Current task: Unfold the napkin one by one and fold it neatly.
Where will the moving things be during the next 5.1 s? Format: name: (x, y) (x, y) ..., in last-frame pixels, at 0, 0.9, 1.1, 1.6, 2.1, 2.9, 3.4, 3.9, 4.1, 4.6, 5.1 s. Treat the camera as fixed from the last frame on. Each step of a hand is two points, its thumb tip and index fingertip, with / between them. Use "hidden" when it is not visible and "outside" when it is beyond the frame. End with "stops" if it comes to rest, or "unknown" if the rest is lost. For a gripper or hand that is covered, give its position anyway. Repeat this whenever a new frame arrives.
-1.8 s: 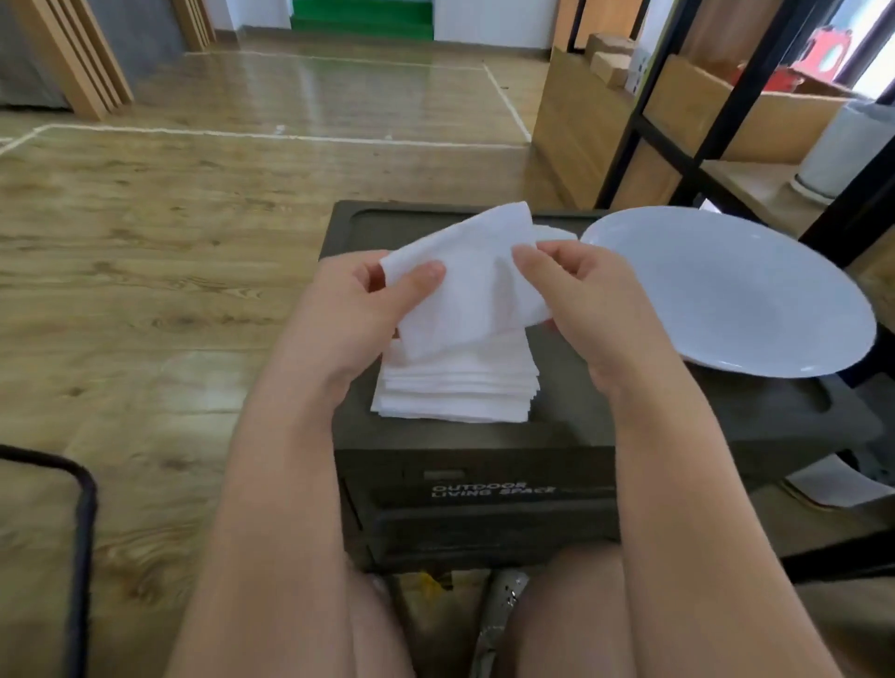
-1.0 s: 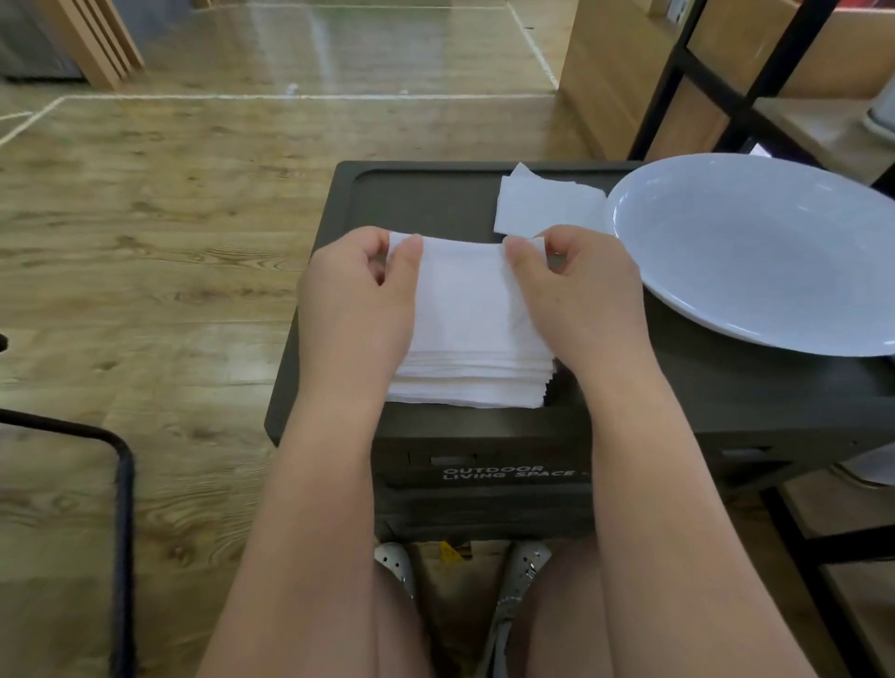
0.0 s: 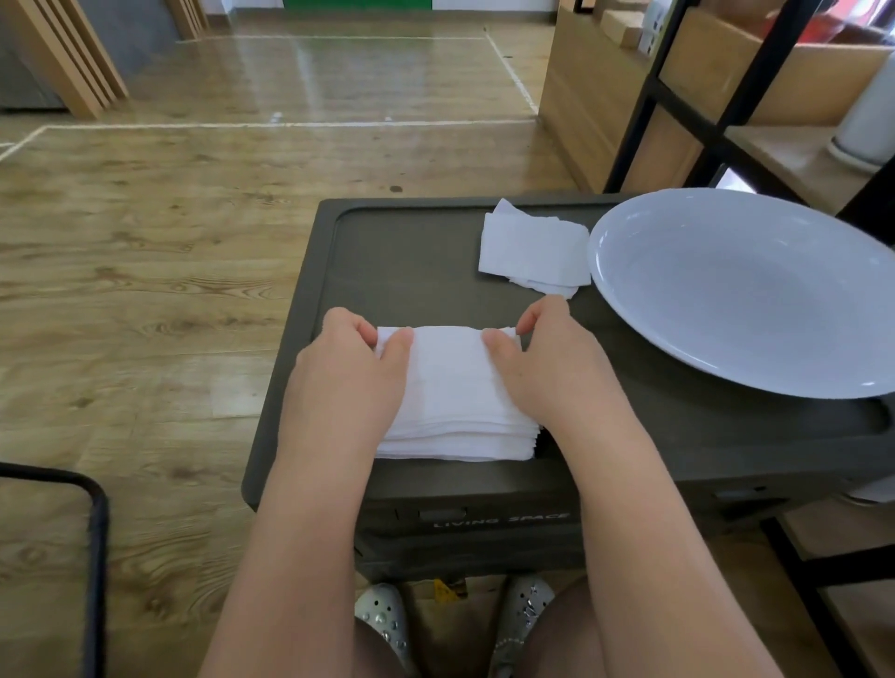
white paper napkin: (534, 247) (555, 244) (476, 227) (380, 191) (397, 212) (450, 190) (521, 204) (470, 220) (456, 234) (452, 310) (449, 351)
white paper napkin: hidden hidden hidden (358, 200) (392, 206) (415, 210) (339, 211) (316, 264) stops
left hand: (396, 321)/(370, 335) (308, 258)/(332, 301) (307, 255)/(336, 298) (373, 236)/(381, 246) (448, 274)/(425, 198) (437, 266)/(455, 219) (344, 250)/(356, 224) (319, 191)/(386, 272) (398, 216)/(431, 273) (384, 246)/(382, 320) (393, 301)/(382, 330)
right hand: (493, 323)/(520, 328) (515, 247)/(495, 242) (508, 230)/(503, 249) (474, 190)/(459, 186) (459, 212)/(441, 221) (490, 216)/(449, 222) (574, 191)/(546, 181) (538, 207)/(515, 211) (530, 212)/(490, 212) (504, 263)/(514, 319) (501, 292)/(519, 335)

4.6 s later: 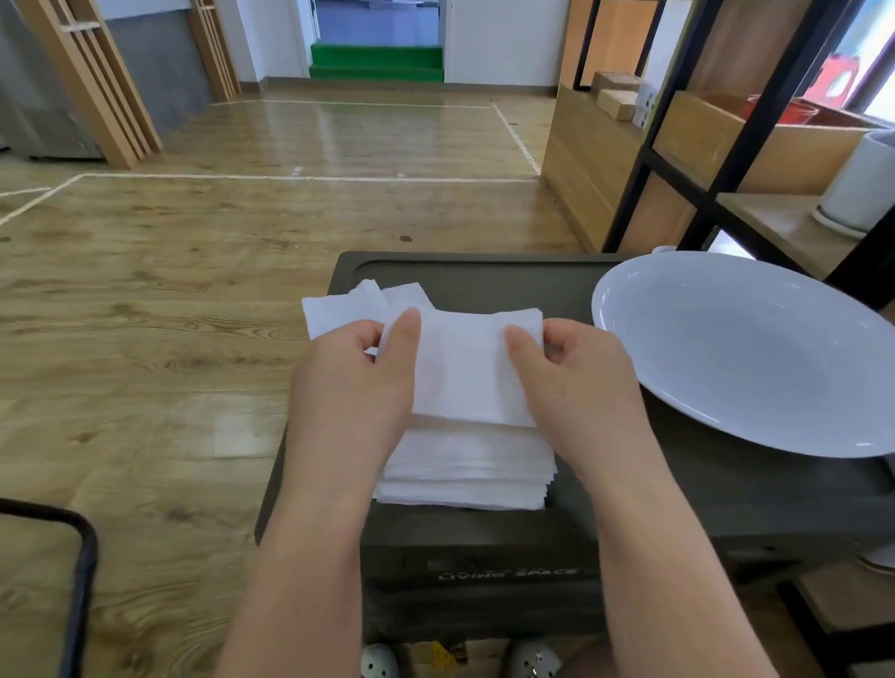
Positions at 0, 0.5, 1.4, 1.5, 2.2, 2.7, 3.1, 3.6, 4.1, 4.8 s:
white paper napkin: (468, 366) (463, 403) (463, 431) (462, 423) (465, 408) (465, 408) (465, 408) (465, 408) hidden hidden
white paper napkin: (345, 312) (345, 312) (345, 312) (345, 312) (345, 312) (338, 340) (376, 243) (468, 265) (486, 325) (479, 326)
white paper napkin: (408, 296) (408, 296) (408, 296) (408, 296) (408, 296) (408, 296) (442, 312) (480, 337) (482, 425) (482, 425)
left hand: (405, 304)/(399, 371) (410, 354)/(399, 380) (443, 359)/(439, 355) (425, 364)/(426, 358) (322, 338)/(296, 332) (303, 356)/(310, 342) (385, 273)/(395, 259) (395, 272)/(435, 226) (396, 273)/(424, 281) (425, 310)/(430, 270)
right hand: (515, 322)/(523, 374) (511, 347)/(527, 389) (468, 362)/(476, 366) (483, 366)/(496, 384) (523, 338)/(533, 369) (523, 339)/(530, 371) (436, 361)/(452, 277) (502, 322)/(512, 249) (518, 334)/(528, 235) (535, 297)/(530, 273)

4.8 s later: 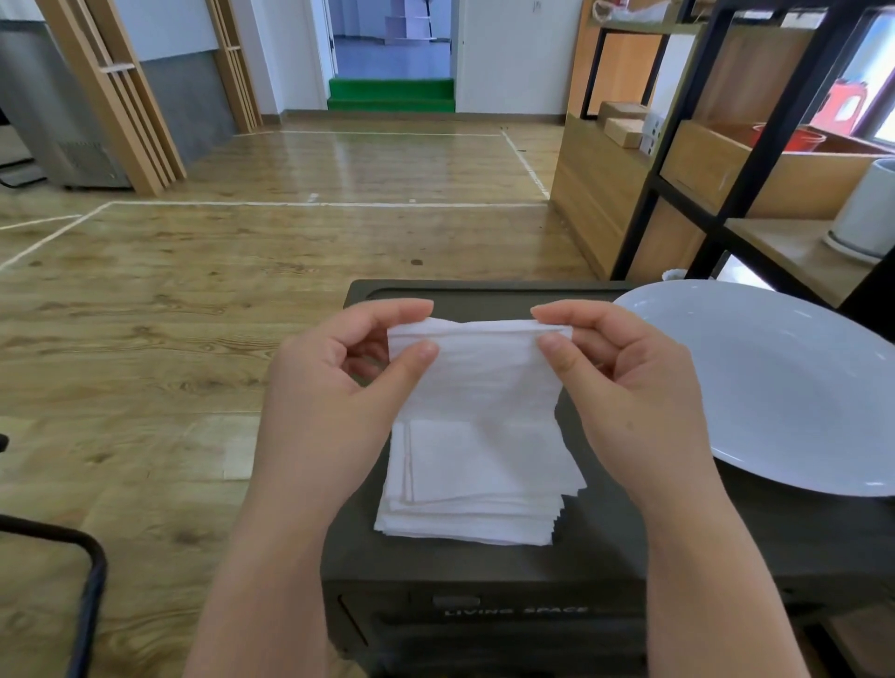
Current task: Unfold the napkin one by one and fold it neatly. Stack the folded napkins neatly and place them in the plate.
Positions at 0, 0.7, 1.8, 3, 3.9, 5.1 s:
stack of white napkins: (471, 496) (471, 496) (476, 482) (469, 498) (469, 498) (475, 467)
white paper napkin: (480, 370) (504, 380) (521, 362) (459, 433) (466, 446) (473, 439)
left hand: (432, 344)/(436, 306) (379, 338)/(407, 347) (483, 525)/(405, 332) (399, 368)/(405, 422) (415, 406)/(385, 462) (472, 435)/(421, 435)
right hand: (539, 331)/(534, 309) (556, 362)/(544, 365) (576, 361)/(565, 361) (511, 368)/(513, 381) (510, 394)/(540, 402) (505, 433)/(539, 399)

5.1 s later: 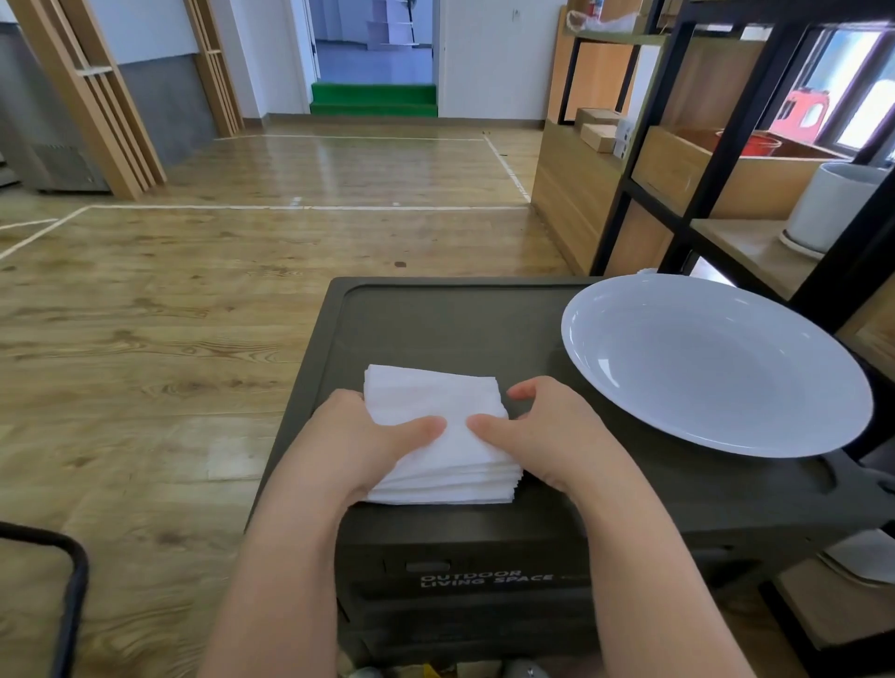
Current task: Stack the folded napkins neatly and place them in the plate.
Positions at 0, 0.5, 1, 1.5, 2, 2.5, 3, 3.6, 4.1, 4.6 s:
stack of white napkins: (441, 439) (430, 419) (455, 401) (463, 407) (457, 405) (443, 381) (438, 429) stops
white paper napkin: (441, 417) (432, 433) (461, 445) (475, 457) (478, 452) (471, 367) (463, 389) (441, 325) (438, 380) (437, 396)
left hand: (440, 413)/(396, 417) (444, 431)/(425, 374) (434, 428)/(439, 324) (463, 434)/(460, 344) (448, 437)/(436, 349) (403, 363)/(406, 353) (382, 363)/(365, 321) (349, 282)/(389, 344) (389, 358)/(384, 384) (411, 382)/(365, 436)
right hand: (471, 411)/(505, 383) (458, 413)/(483, 348) (488, 404)/(468, 329) (469, 410)/(460, 362) (450, 413)/(466, 353) (464, 348)/(489, 302) (494, 359)/(517, 345) (494, 295)/(520, 261) (477, 349)/(496, 326) (464, 385)/(487, 415)

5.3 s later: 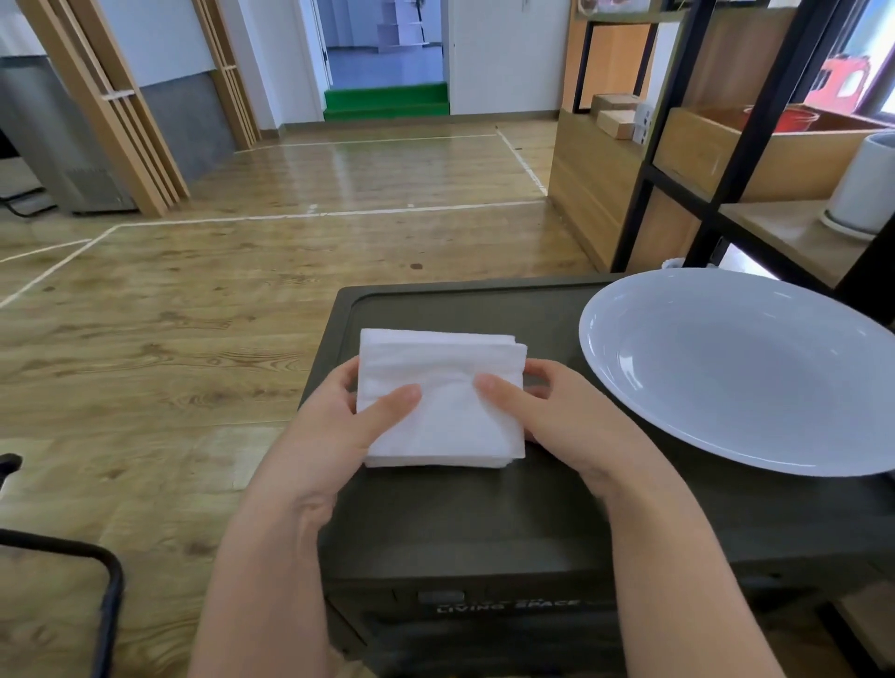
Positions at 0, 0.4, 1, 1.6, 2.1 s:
stack of white napkins: (442, 400) (453, 402) (443, 426) (449, 425) (609, 332)
white paper napkin: (442, 400) (455, 433) (452, 474) (458, 467) (592, 310)
left hand: (441, 390)/(406, 363) (433, 421)/(429, 364) (441, 480)/(410, 354) (436, 435)/(412, 388) (542, 297)/(551, 339)
right hand: (469, 373)/(495, 365) (483, 396)/(479, 363) (473, 445)/(467, 337) (480, 424)/(480, 376) (642, 288)/(652, 280)

